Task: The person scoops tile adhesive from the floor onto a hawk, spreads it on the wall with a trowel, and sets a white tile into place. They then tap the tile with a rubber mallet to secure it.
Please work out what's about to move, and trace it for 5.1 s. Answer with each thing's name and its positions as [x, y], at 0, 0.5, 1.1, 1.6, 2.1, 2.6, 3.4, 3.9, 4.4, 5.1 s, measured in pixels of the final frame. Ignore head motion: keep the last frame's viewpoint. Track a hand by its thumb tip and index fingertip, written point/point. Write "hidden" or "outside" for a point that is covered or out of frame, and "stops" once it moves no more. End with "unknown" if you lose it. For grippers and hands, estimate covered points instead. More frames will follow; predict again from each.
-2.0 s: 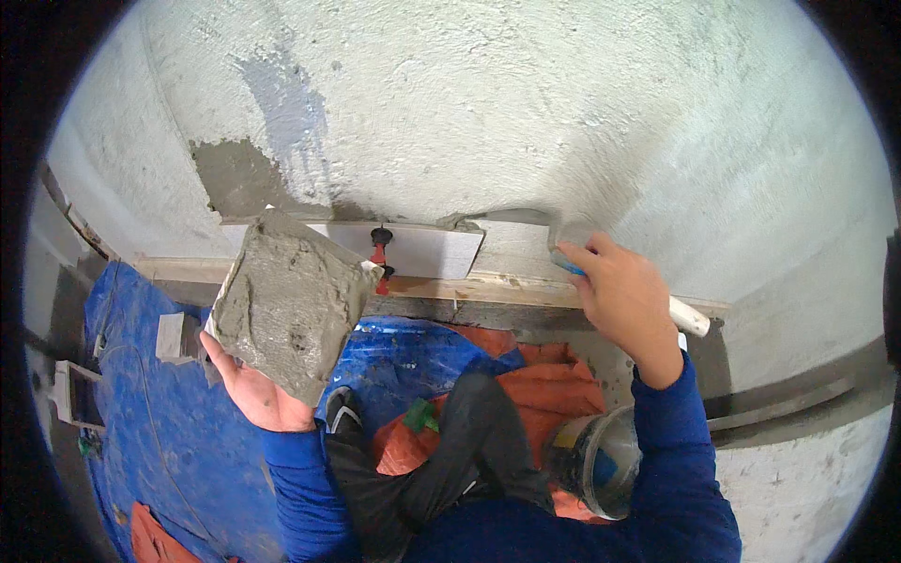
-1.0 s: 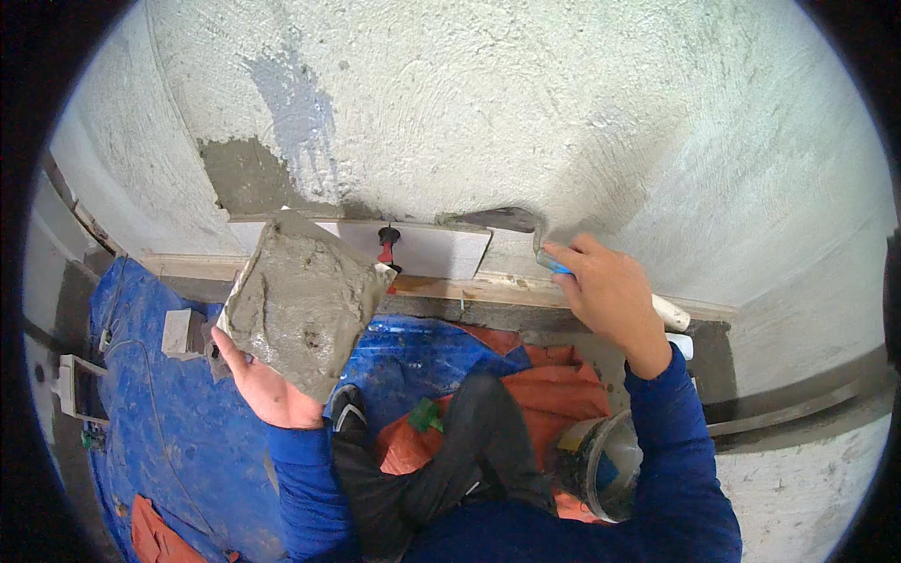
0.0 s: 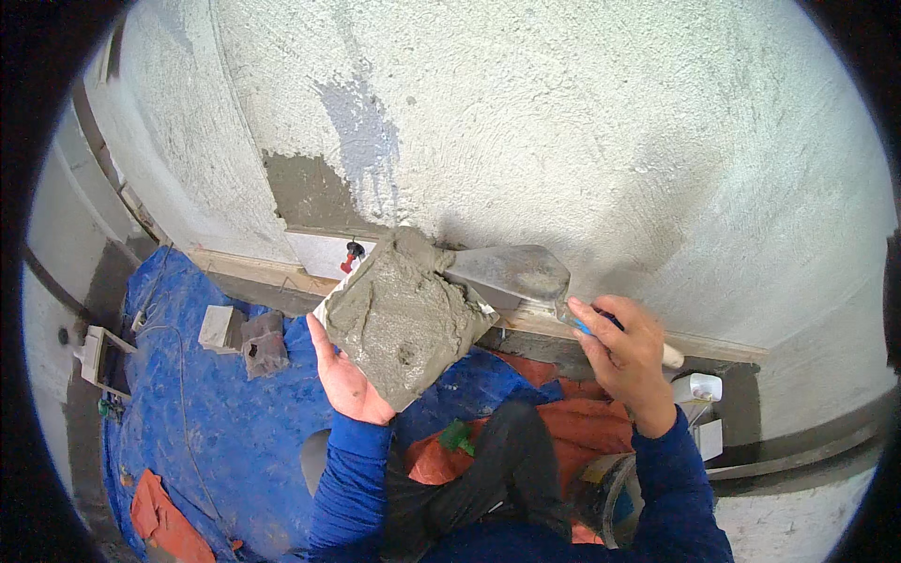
square tile used as a mortar hawk: [403, 320] [371, 312] [362, 313] [355, 313] [355, 308] [355, 302] [366, 314] [351, 312] [327, 312] [328, 310]
trowel with blue and white handle: [565, 312] [569, 291] [571, 274] [585, 272] [586, 279] [545, 370] [551, 330] [554, 290] [554, 266] [558, 271]
left hand: [313, 318]/[366, 279] [288, 328]/[329, 287] unknown
right hand: [582, 332]/[574, 302] [588, 311]/[577, 284] [590, 290]/[578, 266] [609, 296]/[600, 270] [606, 307]/[596, 273] [562, 390]/[553, 361] [573, 349]/[561, 321] [576, 313]/[566, 285] [575, 287]/[564, 260] [583, 290]/[572, 264]

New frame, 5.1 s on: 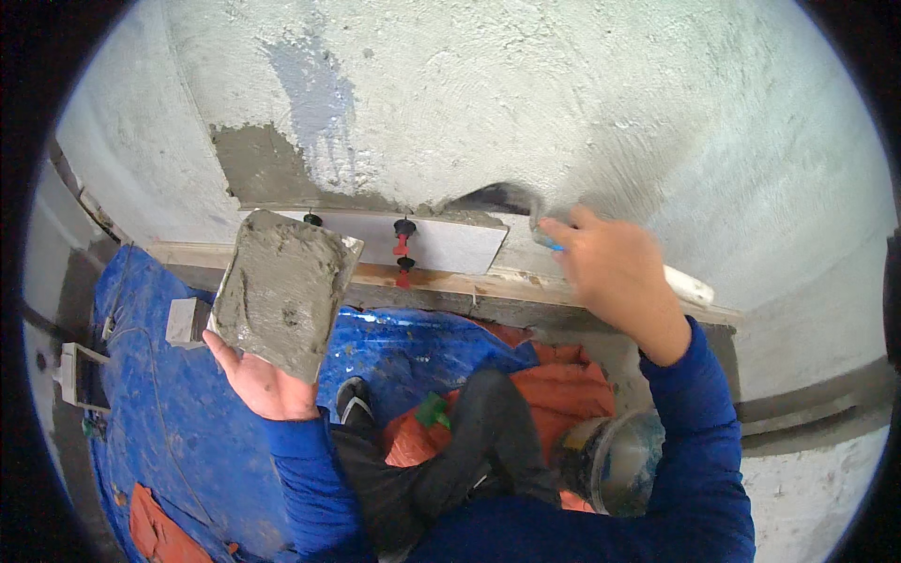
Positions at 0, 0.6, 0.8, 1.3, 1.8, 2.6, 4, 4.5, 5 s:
square tile used as a mortar hawk: [283, 294] [263, 298] [284, 296] [315, 302] [299, 302] [254, 301] hidden [228, 300] [225, 294]
trowel with blue and white handle: [539, 234] [490, 228] [506, 244] [480, 272] [503, 252] [493, 237] [501, 237] [547, 243] [549, 230]
left hand: [207, 335]/[239, 281] [195, 339]/[222, 282] [206, 331]/[244, 274] [218, 322]/[265, 263] [211, 331]/[253, 274] [190, 348]/[207, 295] unknown
right hand: [569, 255]/[554, 227] [521, 247]/[506, 219] [533, 273]/[512, 231] [510, 296]/[484, 256] [528, 285]/[518, 239] [515, 251]/[504, 225] [530, 254]/[521, 236] [572, 262]/[558, 235] [575, 253]/[558, 222]

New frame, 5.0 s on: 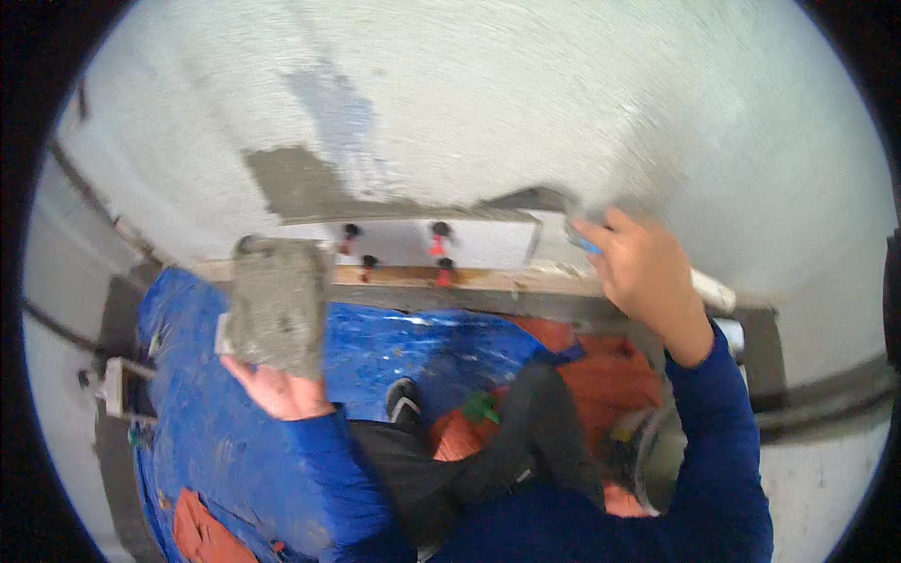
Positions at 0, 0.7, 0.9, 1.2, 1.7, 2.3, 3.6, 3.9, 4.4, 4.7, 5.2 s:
square tile used as a mortar hawk: [277, 305] [256, 337] [275, 311] [294, 300] [288, 307] [247, 355] [401, 408] [344, 345] [346, 322] [331, 325] [292, 339]
trowel with blue and white handle: [576, 234] [516, 270] [532, 240] [583, 226] [607, 248] [540, 284] [584, 356] [583, 366] [511, 336] [486, 322] [396, 299]
left hand: [227, 348]/[247, 298] [204, 388]/[220, 326] [217, 360]/[238, 302] [238, 346]/[260, 298] [233, 356]/[254, 308] [199, 396]/[215, 334] [307, 391]/[364, 362] [285, 346]/[309, 320] [299, 324]/[323, 303] [286, 332]/[308, 310] [255, 351]/[269, 326]
right hand: [601, 255]/[584, 226] [544, 291]/[525, 258] [566, 257]/[549, 233] [610, 248]/[593, 220] [630, 267]/[614, 239] [577, 325]/[554, 275] [617, 376]/[594, 353] [599, 394]/[603, 356] [502, 353]/[516, 331] [472, 331]/[490, 316] [371, 293]/[404, 292]

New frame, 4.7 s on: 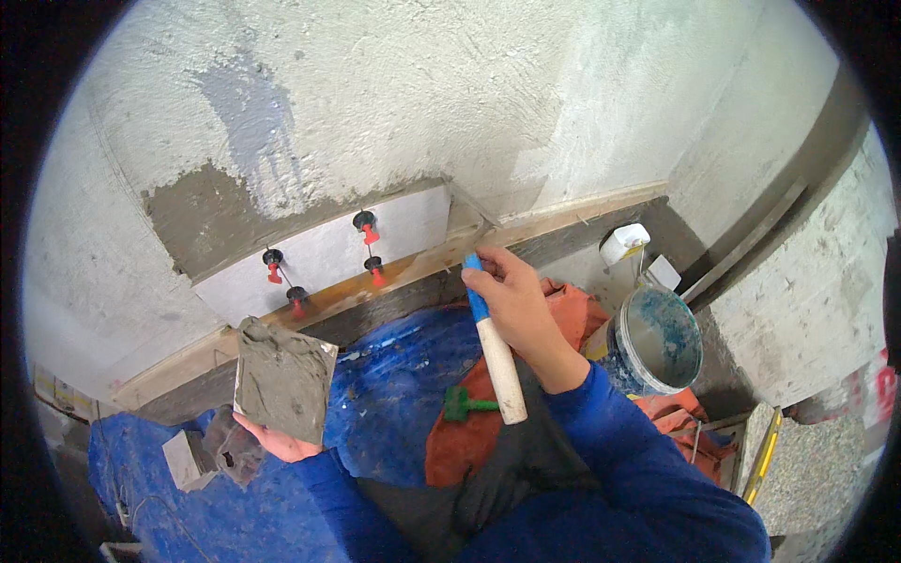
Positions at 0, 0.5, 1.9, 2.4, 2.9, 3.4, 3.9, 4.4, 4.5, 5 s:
square tile used as a mortar hawk: [283, 381] [249, 417] [278, 408] [303, 387] [312, 377] [340, 356] [378, 353] [372, 359] [384, 359] [424, 363]
trowel with blue and white handle: [472, 260] [374, 272] [425, 245] [429, 233] [506, 220] [540, 207] [540, 222] [531, 312] [526, 297] [547, 280]
left hand: [237, 414]/[250, 377] [214, 455]/[216, 414] [230, 441]/[239, 399] [249, 418]/[263, 375] [258, 406]/[274, 363] [285, 383]/[303, 343] [325, 371]/[346, 330] [307, 383]/[331, 342] [313, 385]/[342, 342] [348, 375]/[388, 337]
right hand: [467, 272]/[469, 258] [347, 272]/[376, 265] [443, 263]/[429, 238] [451, 245]/[433, 224] [525, 236]/[507, 209] [554, 221]/[542, 198] [547, 243]/[543, 216] [542, 328]/[533, 301] [540, 319]/[533, 291] [555, 290]/[551, 266]

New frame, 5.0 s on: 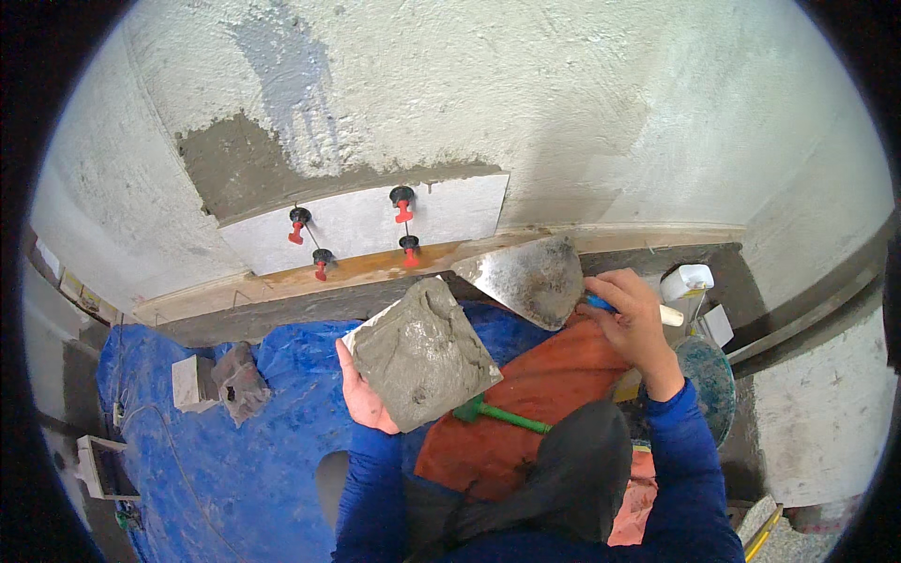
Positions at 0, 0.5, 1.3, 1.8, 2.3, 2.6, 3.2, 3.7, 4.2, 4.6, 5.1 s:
square tile used as a mortar hawk: [421, 353] [454, 360] [513, 343] [448, 357] [399, 378] [400, 381] [392, 379] [406, 385] [403, 389] [408, 388] [414, 387]
trowel with blue and white handle: [581, 297] [593, 290] [598, 299] [619, 249] [599, 227] [591, 233] [568, 253] [559, 259] [605, 242] [589, 230] [586, 242]
left hand: [338, 344]/[389, 315] [370, 340]/[427, 317] [446, 313]/[490, 297] [399, 342]/[423, 312] [356, 379]/[371, 349] [359, 379]/[372, 351] [349, 377]/[363, 352] [362, 380]/[379, 352] [351, 388]/[373, 356] unknown
right hand: [589, 310]/[589, 282] [608, 305]/[599, 279] [595, 322]/[591, 298] [617, 256]/[621, 241] [601, 237]/[610, 219] [592, 248]/[601, 230] [571, 264]/[582, 245] [561, 274]/[571, 254] [612, 251]/[617, 231] [597, 239]/[598, 219] [596, 250]/[596, 230]

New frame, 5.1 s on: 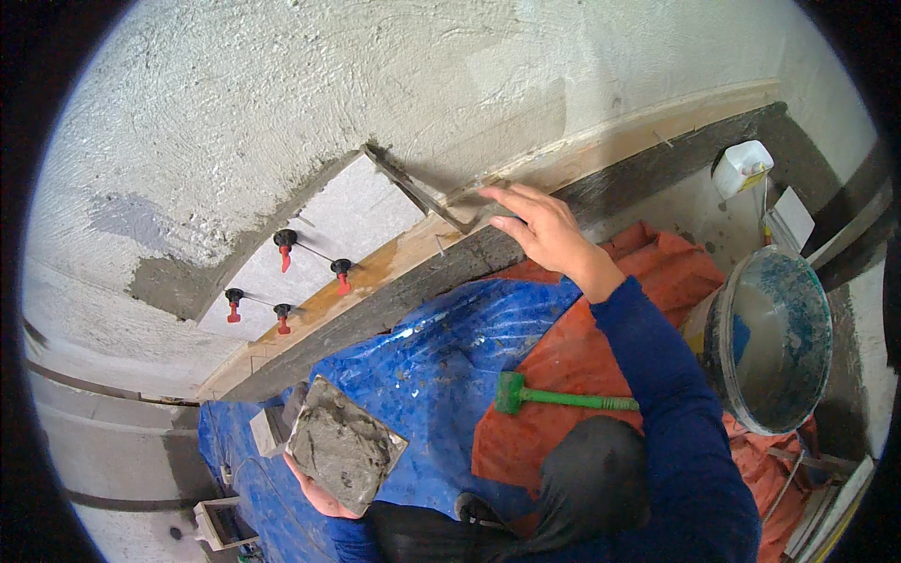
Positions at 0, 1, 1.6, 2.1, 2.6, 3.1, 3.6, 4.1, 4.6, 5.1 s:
square tile used as a mortar hawk: [343, 446] [341, 416] [338, 417] [356, 412] stops
trowel with blue and white handle: [476, 218] [440, 255] [437, 225] [443, 277] [486, 278] [403, 218] [399, 219] [449, 172] [398, 140] [427, 254]
left hand: [287, 456]/[306, 424] [277, 420]/[303, 388] [277, 417]/[300, 387] [292, 416]/[319, 383] [289, 407]/[316, 373] [281, 410]/[308, 380] [282, 409]/[311, 378] unknown
right hand: [497, 222]/[487, 191] [427, 253]/[451, 277] [420, 235]/[427, 239] [457, 284]/[462, 261] [475, 284]/[489, 295] [383, 203]/[406, 238] [411, 229]/[401, 186] [474, 180]/[447, 153] [423, 145]/[378, 129] [442, 270]/[442, 239]

